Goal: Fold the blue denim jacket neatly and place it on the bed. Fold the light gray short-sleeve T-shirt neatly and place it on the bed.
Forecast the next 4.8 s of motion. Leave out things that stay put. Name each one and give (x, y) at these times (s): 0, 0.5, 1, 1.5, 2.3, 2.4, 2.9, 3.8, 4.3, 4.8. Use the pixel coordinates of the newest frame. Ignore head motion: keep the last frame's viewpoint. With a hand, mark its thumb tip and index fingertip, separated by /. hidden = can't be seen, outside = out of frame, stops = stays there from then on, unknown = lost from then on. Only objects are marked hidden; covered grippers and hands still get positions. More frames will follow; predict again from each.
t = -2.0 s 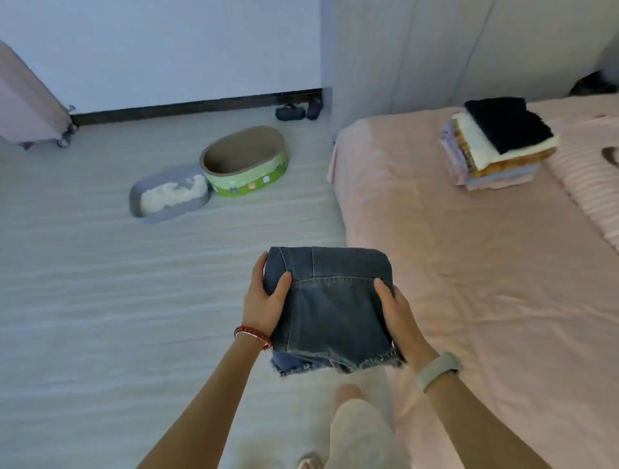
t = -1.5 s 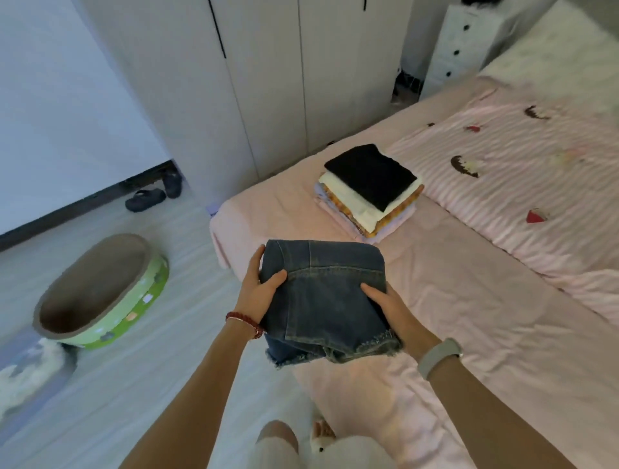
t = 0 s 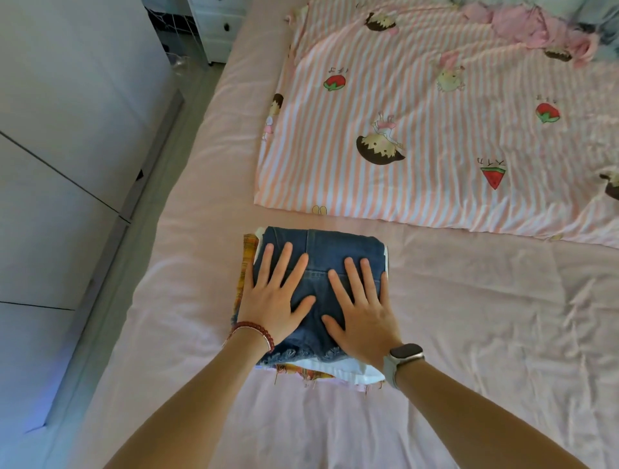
left hand: (308, 302)/(299, 259) (303, 308)/(292, 257) (302, 307)/(296, 254) (378, 382)/(366, 338) outside outside outside outside outside outside
right hand: (328, 318)/(336, 273) (338, 302)/(336, 271) (329, 288)/(334, 245) (467, 376)/(457, 335) outside outside outside outside outside outside

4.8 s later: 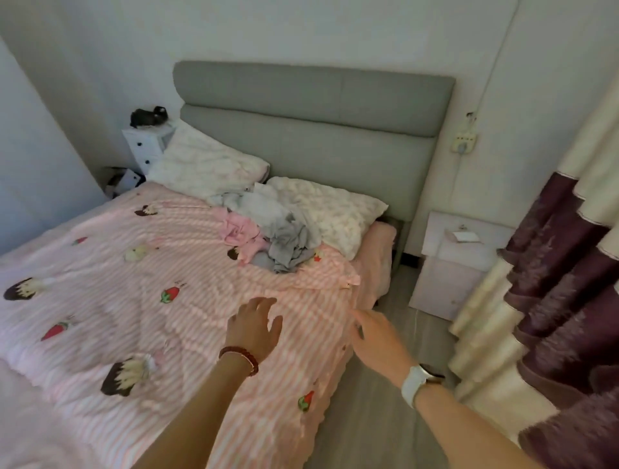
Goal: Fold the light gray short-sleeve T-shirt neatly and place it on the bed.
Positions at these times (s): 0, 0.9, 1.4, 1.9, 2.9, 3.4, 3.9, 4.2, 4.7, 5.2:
light gray T-shirt with pink paw print: (263, 206) (263, 206) (269, 211) (270, 203) (277, 239) (274, 254) (293, 273) (295, 280) (294, 277) (289, 258)
left hand: (279, 316)/(274, 298) (283, 209)/(278, 209) (275, 203)/(276, 204) (268, 195)/(274, 191) (272, 256)/(266, 255) (270, 283)/(275, 280) (266, 283)/(257, 287) (248, 246)/(243, 249) (240, 237)/(239, 239) (223, 204)/(224, 204)
right hand: (350, 325)/(346, 314) (310, 208)/(309, 206) (312, 205)/(311, 203) (279, 199)/(272, 185) (308, 251)/(300, 256) (303, 249)/(307, 249) (311, 239)/(314, 243) (287, 225)/(281, 225) (274, 228)/(275, 228) (289, 195)/(288, 194)

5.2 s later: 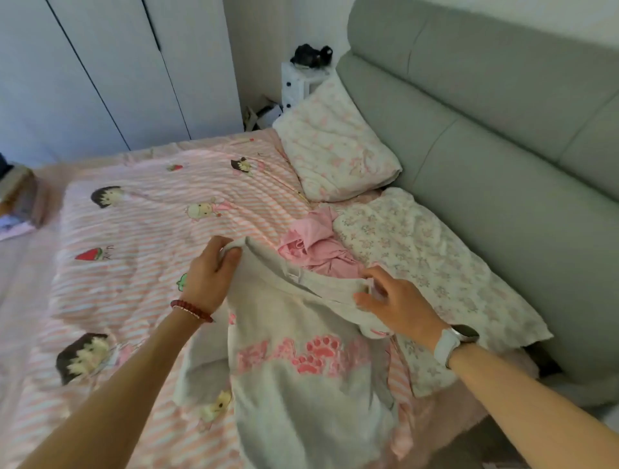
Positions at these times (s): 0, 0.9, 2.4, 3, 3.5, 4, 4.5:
light gray T-shirt with pink paw print: (305, 367) outside (157, 372) (142, 404) (146, 397) (153, 396) (163, 401)

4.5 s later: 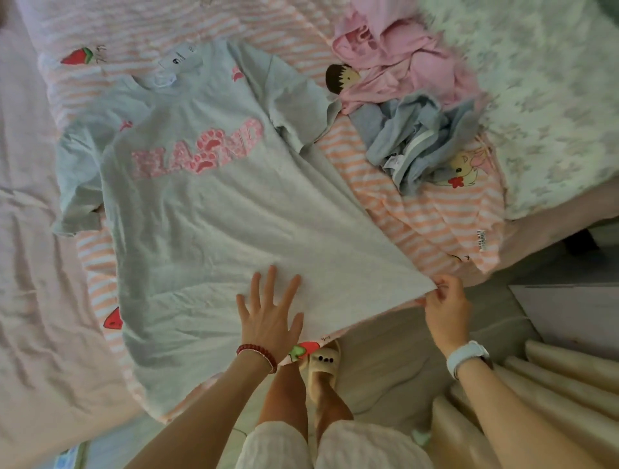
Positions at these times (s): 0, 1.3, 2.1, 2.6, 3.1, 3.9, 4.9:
light gray T-shirt with pink paw print: (227, 218) (221, 186) (237, 140) (228, 120) (228, 168) stops
left hand: (300, 310)/(293, 272) (248, 122)/(246, 105) (308, 99)/(295, 72) (213, 68)/(236, 79) (240, 82)/(232, 93) (231, 105)/(235, 114) (231, 119)/(234, 119)
right hand: (423, 284)/(425, 278) (319, 102)/(333, 97) (356, 63)/(357, 70) (248, 46)/(243, 37) (292, 150)/(278, 117) (310, 131)/(297, 112) (296, 165)/(273, 135)

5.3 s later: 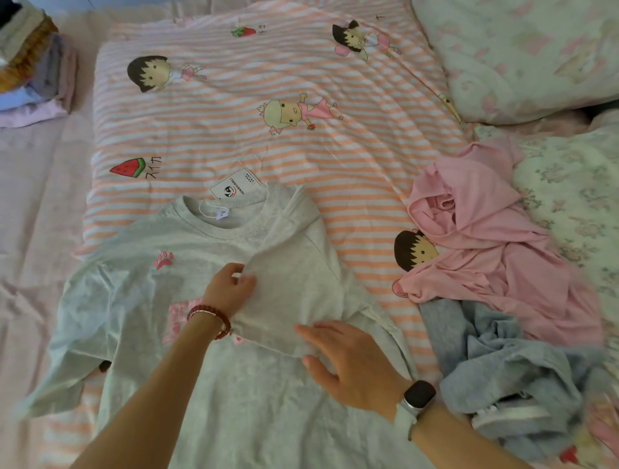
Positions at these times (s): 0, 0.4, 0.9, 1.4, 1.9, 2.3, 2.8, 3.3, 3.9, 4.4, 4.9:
light gray T-shirt with pink paw print: (251, 360) (247, 355) (246, 354) (253, 371) (185, 391) (218, 377) (238, 378) (237, 368) (249, 339) (238, 345) outside
left hand: (254, 272)/(253, 266) (299, 215)/(292, 216) (262, 222)/(251, 208) (46, 364)/(58, 375) outside (45, 299)/(58, 293) (132, 371)/(142, 353) (168, 265)/(156, 228) (195, 246)/(165, 194) (158, 217)/(153, 229) (127, 461)/(147, 440)
right hand: (311, 348)/(301, 324) (321, 305)/(328, 273) (306, 303)/(308, 271) (117, 410)/(116, 370) (67, 387)/(68, 354) (151, 312)/(153, 313) (210, 331)/(220, 311) (211, 328)/(221, 295) (275, 234)/(276, 199) (268, 212)/(277, 195) (356, 404)/(341, 389)

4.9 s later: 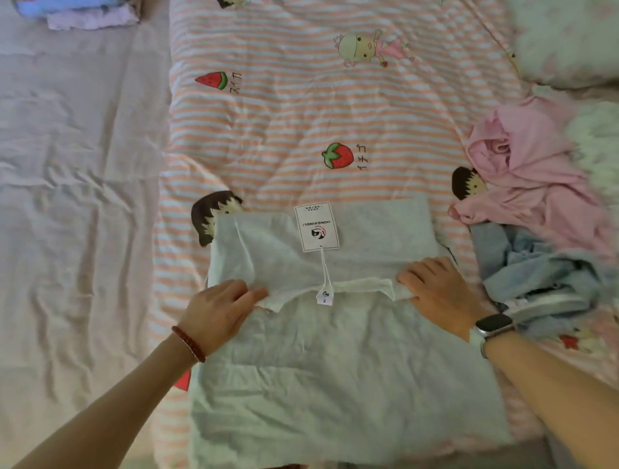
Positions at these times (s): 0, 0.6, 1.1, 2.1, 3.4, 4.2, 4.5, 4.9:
light gray T-shirt with pink paw print: (339, 329) (332, 330) (335, 325) (337, 319) (332, 297) stops
left hand: (258, 292)/(263, 286) (232, 221)/(227, 216) (218, 220)/(221, 233) (262, 231)/(257, 224) (232, 345)/(243, 341) (273, 306)/(266, 274) (280, 277)/(272, 244) (320, 282)/(313, 247)
right hand: (415, 291)/(407, 277) (387, 232)/(381, 213) (390, 206)/(396, 203) (396, 212)/(389, 198) (456, 355)/(437, 340) (385, 298)/(382, 272) (389, 275)/(391, 246) (429, 273)/(454, 249)

